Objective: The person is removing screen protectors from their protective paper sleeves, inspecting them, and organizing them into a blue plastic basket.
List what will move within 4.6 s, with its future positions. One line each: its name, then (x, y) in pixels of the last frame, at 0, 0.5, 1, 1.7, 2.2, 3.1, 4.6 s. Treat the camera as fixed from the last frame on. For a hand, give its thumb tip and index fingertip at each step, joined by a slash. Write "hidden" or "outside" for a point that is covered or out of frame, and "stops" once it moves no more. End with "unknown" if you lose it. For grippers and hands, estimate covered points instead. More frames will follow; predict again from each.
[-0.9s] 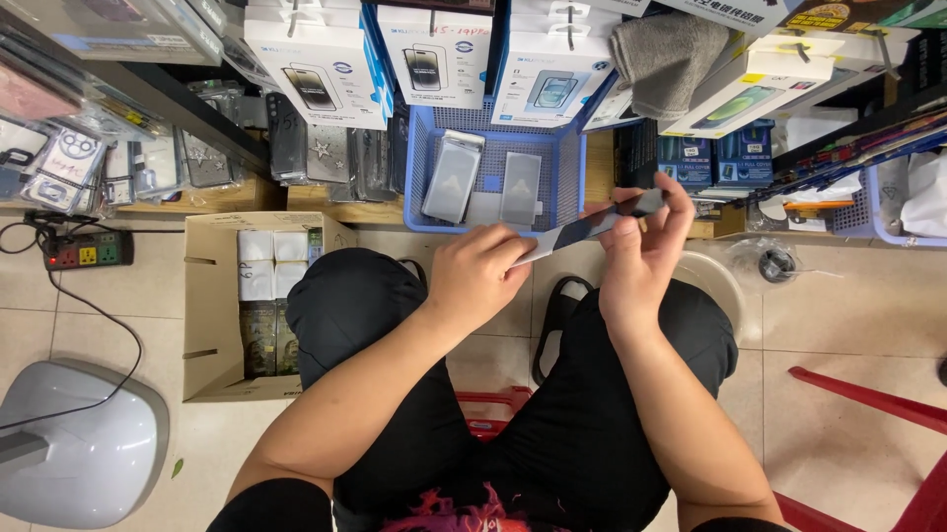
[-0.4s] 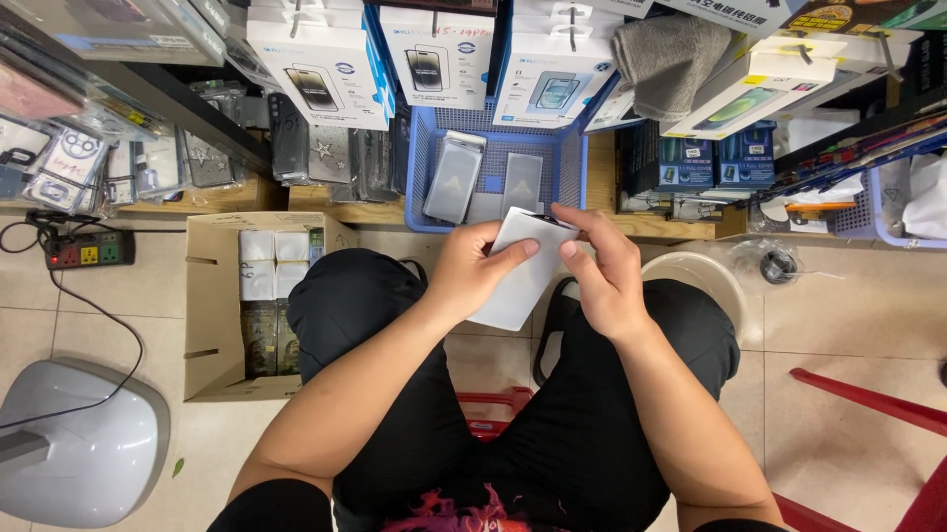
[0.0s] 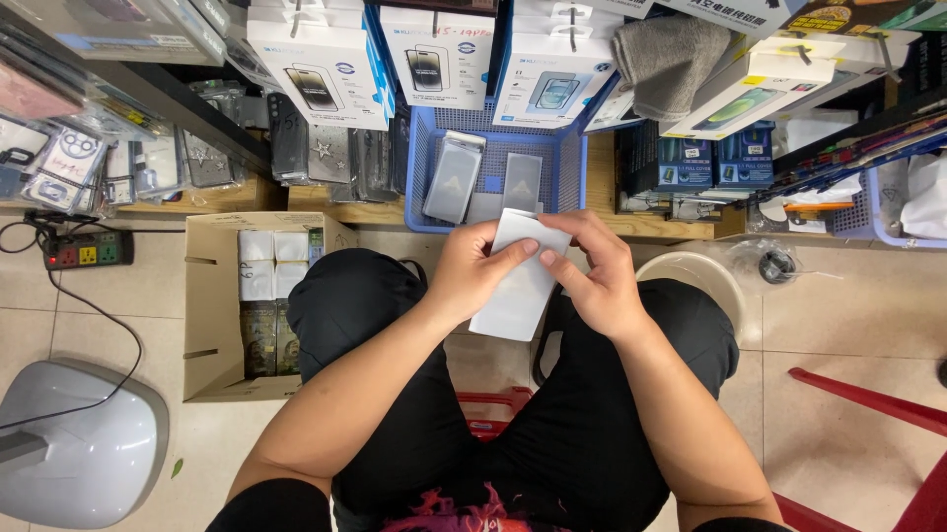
screen protector in white paper sleeve: (519, 275) (489, 251) (519, 262) (483, 232) (472, 171) (448, 177) (449, 165)
clear screen protector: (522, 183) (522, 183) (522, 183) (522, 183) (522, 183) (522, 183) (480, 162)
left hand: (541, 243)/(534, 253) (459, 177)/(460, 214) (504, 222)/(494, 247) (460, 197)/(457, 225) (419, 170)/(404, 153) (520, 327)/(508, 307) (564, 232)/(564, 213)
right hand: (545, 252)/(541, 218) (477, 302)/(477, 326) (501, 265)/(497, 281) (490, 270)/(485, 286) (477, 198)/(482, 194) (448, 200)/(466, 199) (503, 175)/(504, 174)

